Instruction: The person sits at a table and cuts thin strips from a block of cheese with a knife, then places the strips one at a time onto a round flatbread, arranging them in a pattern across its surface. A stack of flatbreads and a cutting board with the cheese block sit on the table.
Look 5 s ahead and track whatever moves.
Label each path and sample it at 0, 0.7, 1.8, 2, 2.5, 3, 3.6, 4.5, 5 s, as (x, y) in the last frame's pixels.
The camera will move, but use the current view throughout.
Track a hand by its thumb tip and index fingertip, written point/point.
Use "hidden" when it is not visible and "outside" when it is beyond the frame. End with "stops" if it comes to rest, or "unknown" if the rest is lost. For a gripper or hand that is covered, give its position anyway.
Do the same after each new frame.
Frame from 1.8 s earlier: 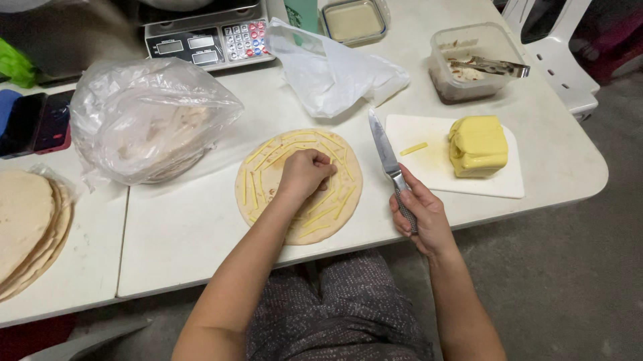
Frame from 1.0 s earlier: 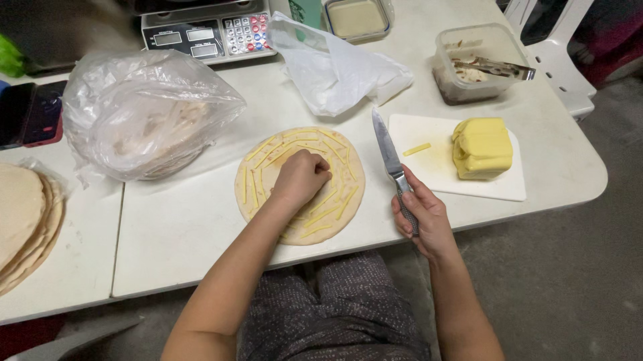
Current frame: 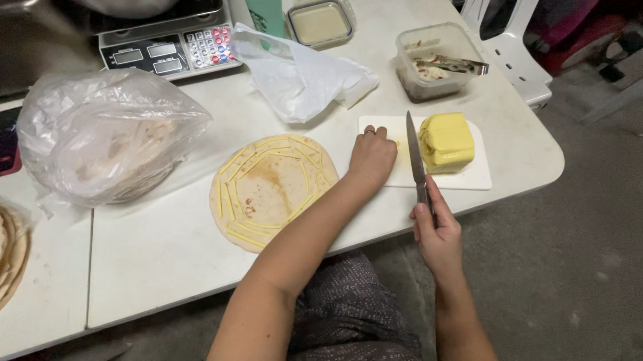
steel kitchen knife: (419, 178) (327, 201) (314, 204) (312, 216) (349, 178) (361, 171) (362, 169) (315, 200) (314, 196)
thin yellow cheese strip: (396, 144) (286, 174) (280, 181) (270, 198) (238, 172) (268, 160) (256, 158) (285, 170) (285, 170)
left hand: (387, 152)/(384, 153) (286, 176)/(289, 164) (282, 183)/(285, 172) (277, 190)/(282, 179) (270, 165)/(271, 159) (261, 163)/(270, 159) (271, 162)/(261, 161) (283, 170)/(289, 158) (285, 168)/(290, 156)
right hand: (417, 206)/(428, 179) (341, 231)/(337, 202) (331, 235)/(324, 206) (330, 241)/(320, 213) (362, 202)/(358, 175) (369, 192)/(367, 168) (370, 192)/(369, 165) (328, 228)/(323, 199) (330, 225)/(321, 198)

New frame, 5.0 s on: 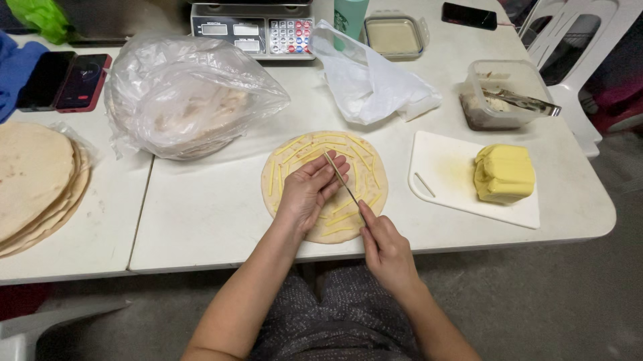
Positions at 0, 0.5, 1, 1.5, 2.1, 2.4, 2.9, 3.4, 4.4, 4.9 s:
steel kitchen knife: (354, 199) (357, 191) (378, 186) (378, 187) (371, 200) (358, 206) (369, 199) (399, 187) (543, 213) (539, 222)
thin yellow cheese strip: (333, 167) (330, 170) (298, 164) hidden hidden hidden (322, 170) (318, 198) hidden hidden
left hand: (330, 166)/(335, 156) (323, 164)/(330, 156) (292, 170)/(295, 163) (291, 171)/(291, 166) (319, 162)/(324, 151) (323, 164)/(332, 156) (318, 163)/(322, 160) (312, 202)/(315, 198) (296, 150)/(301, 140) (442, 206)/(451, 180)
right hand: (363, 230)/(361, 202) (367, 222)/(365, 196) (380, 215)/(386, 187) (380, 215)/(387, 187) (385, 227)/(377, 198) (378, 231)/(361, 202) (387, 223)/(373, 196) (408, 210)/(405, 185) (537, 241)/(555, 217) (531, 243)/(548, 224)

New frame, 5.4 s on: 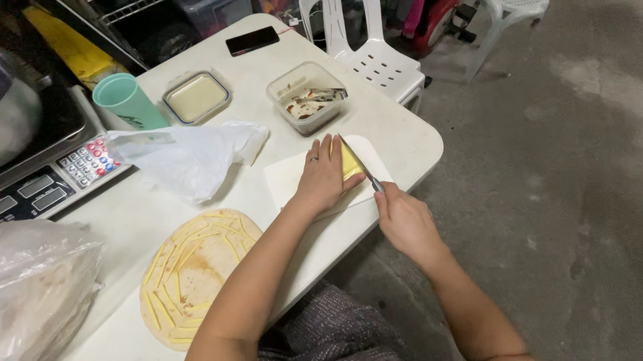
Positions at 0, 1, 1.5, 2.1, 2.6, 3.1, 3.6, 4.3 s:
steel kitchen knife: (369, 174) (382, 177) (383, 178) (386, 186) (384, 192) (378, 189) (381, 181) (374, 166)
flat yellow cheese slice: hidden hidden hidden (364, 160) (364, 160) (364, 160) (374, 167) (296, 110)
left hand: (365, 177)/(334, 137) (375, 182)/(349, 137) (376, 183)/(352, 137) (379, 185)/(355, 137) (380, 183)/(353, 137) (375, 181)/(349, 134) (369, 163)/(371, 156) (280, 98)/(286, 100)
right hand: (379, 193)/(386, 189) (387, 195)/(402, 201) (388, 197)/(403, 203) (389, 203)/(404, 209) (383, 205)/(397, 212) (378, 198)/(392, 204) (389, 195)/(403, 197) (388, 189)/(399, 178)

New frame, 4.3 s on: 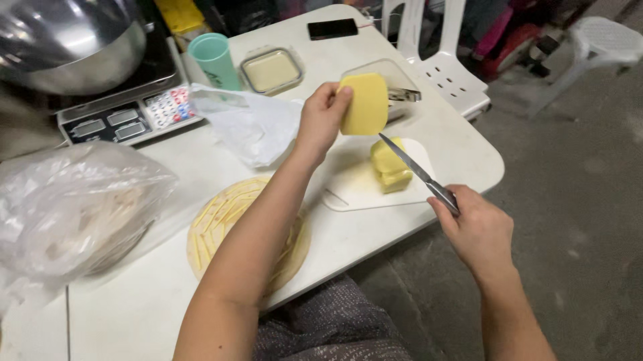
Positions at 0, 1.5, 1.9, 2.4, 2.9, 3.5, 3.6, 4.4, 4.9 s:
steel kitchen knife: (423, 175) (346, 183) (343, 184) (350, 189) (341, 194) (335, 195) (336, 195) (381, 196) (366, 202)
flat yellow cheese slice: (364, 103) (348, 159) stops
small rounded cheese piece: hidden (331, 167) (331, 168) (312, 166) (316, 175) (319, 176) (320, 176) (349, 157) (354, 162)
thin yellow cheese strip: hidden hidden hidden hidden hidden (326, 174) (326, 174) (334, 163) (339, 157)
left hand: (348, 90)/(351, 93) (327, 157)/(341, 153) (329, 156)/(341, 153) (318, 158)/(321, 159) (313, 171)/(324, 159) (319, 172)/(326, 158) (320, 172)/(327, 158) (346, 157)/(348, 141) (335, 161)/(334, 145)
right hand: (432, 201)/(446, 193) (357, 214)/(355, 189) (352, 213)/(351, 190) (357, 203)/(354, 186) (354, 224)/(353, 197) (348, 229)/(346, 203) (348, 229)/(346, 203) (387, 226)/(391, 200) (375, 229)/(373, 203)

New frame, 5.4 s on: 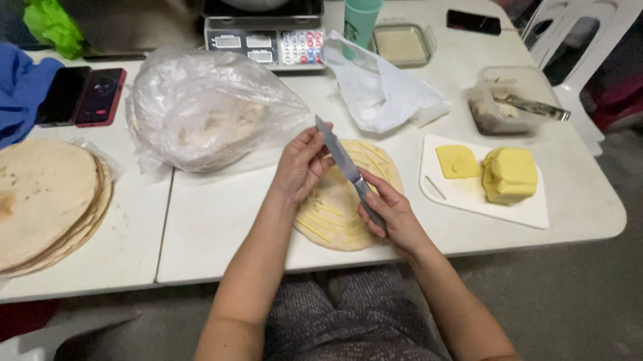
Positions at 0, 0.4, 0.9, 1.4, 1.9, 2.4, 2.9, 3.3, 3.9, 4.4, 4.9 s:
steel kitchen knife: (353, 173) (372, 175) (357, 176) (356, 173) (365, 175) (366, 177) (415, 176) (424, 175) (423, 178) (432, 178) (435, 177)
thin yellow cheese strip: (380, 148) (338, 143) (340, 147) (341, 148) (341, 160) (343, 162) (319, 141) (339, 162) hidden hidden hidden
left hand: (321, 135)/(329, 126) (329, 140)/(337, 135) (334, 144)/(340, 134) (335, 145)/(342, 134) (332, 148)/(339, 142) (340, 142)/(348, 140) (327, 145)/(330, 144) (340, 168)/(338, 162) (336, 167)/(340, 165) (318, 140)/(315, 145) (290, 143)/(284, 142)
right hand: (369, 193)/(358, 170) (377, 198)/(378, 170) (364, 204)/(362, 176) (365, 205)/(362, 178) (372, 204)/(371, 176) (384, 198)/(373, 176) (424, 196)/(420, 174) (432, 197)/(429, 175) (430, 198)/(427, 176) (437, 198)/(435, 176) (441, 198)/(441, 175)

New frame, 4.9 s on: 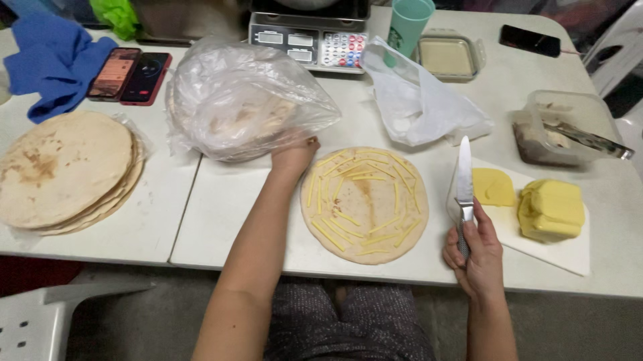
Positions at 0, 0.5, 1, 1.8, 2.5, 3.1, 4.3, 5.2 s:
steel kitchen knife: (465, 200) (471, 200) (475, 200) (404, 192) (383, 187) (406, 189) (429, 202) (434, 206)
thin yellow cheese strip: hidden (347, 165) (365, 166) (362, 151) (367, 152) (359, 158) (346, 174) (370, 174)
left hand: (317, 145)/(311, 143) (354, 173)/(351, 167) (381, 168)/(375, 169) (356, 149)/(363, 139) (361, 149)/(369, 140) (358, 152)/(363, 146) (343, 175)/(344, 170) (367, 179)/(368, 171)
right hand: (469, 224)/(471, 199) (473, 220)/(476, 195) (476, 219)/(479, 195) (409, 223)/(412, 194) (392, 218)/(390, 190) (409, 219)/(410, 193) (431, 228)/(433, 202) (447, 232)/(441, 207)

